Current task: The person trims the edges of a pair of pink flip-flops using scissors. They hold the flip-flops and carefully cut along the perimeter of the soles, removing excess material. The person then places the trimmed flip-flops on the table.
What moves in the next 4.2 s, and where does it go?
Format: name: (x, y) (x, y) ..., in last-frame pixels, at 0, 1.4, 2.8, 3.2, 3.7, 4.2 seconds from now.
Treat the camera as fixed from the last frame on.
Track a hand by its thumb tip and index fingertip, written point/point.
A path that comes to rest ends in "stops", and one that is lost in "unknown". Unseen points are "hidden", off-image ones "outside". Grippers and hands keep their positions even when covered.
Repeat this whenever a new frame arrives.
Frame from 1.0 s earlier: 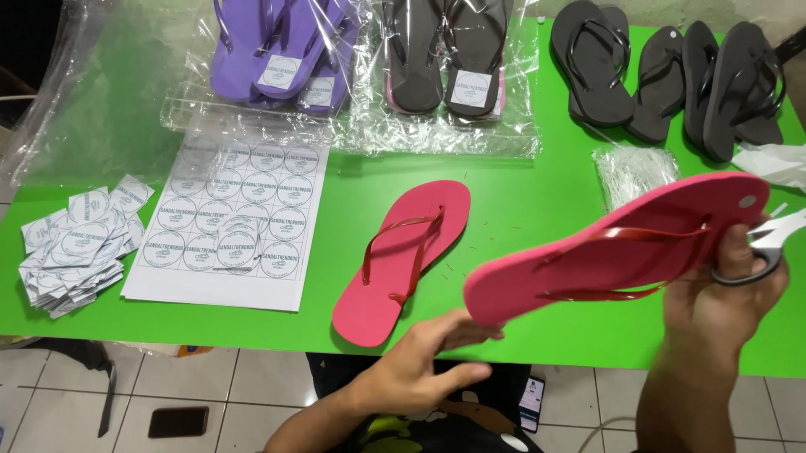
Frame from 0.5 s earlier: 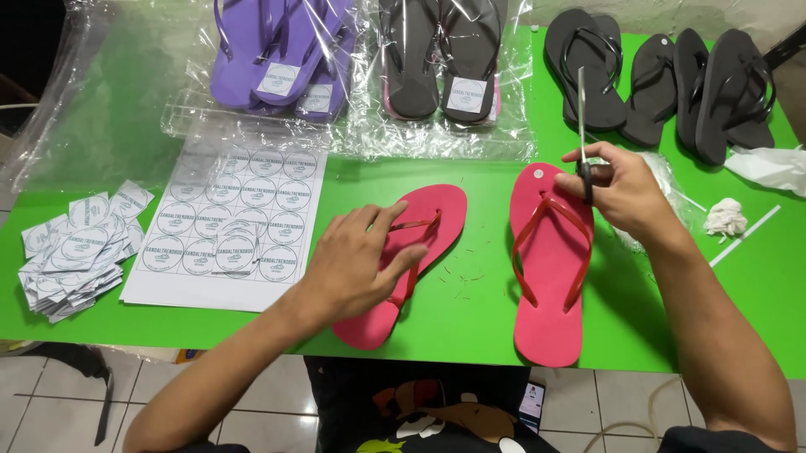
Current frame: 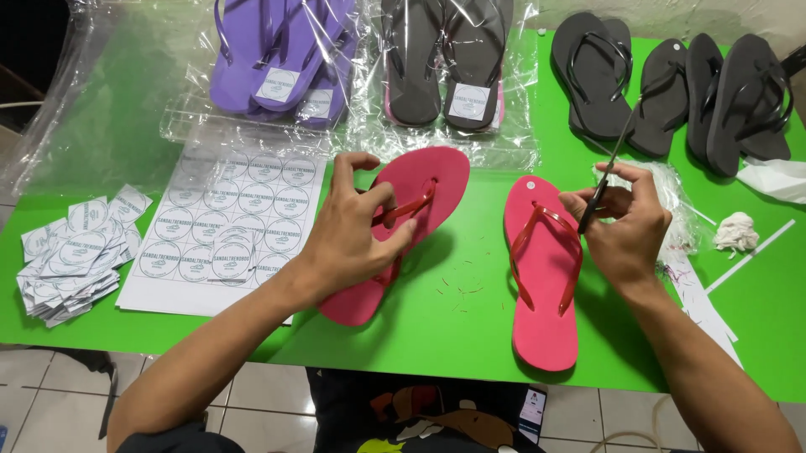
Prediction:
plain pink flip-flop: (398, 235) (396, 221) (426, 212) (436, 195) (419, 201) (427, 193)
black-handled scissors: (603, 180) (597, 198) (491, 287) (536, 258) (537, 253) (525, 256)
left hand: (414, 224)/(388, 222) (383, 185)/(377, 193) (408, 207)/(392, 212) (432, 226)/(383, 169) (446, 261)/(450, 248) (449, 254)/(456, 230)
right hand: (560, 198)/(598, 172) (556, 207)/(584, 192) (472, 338)/(484, 287) (488, 290)/(506, 260) (495, 295)/(508, 255) (496, 303)/(504, 263)

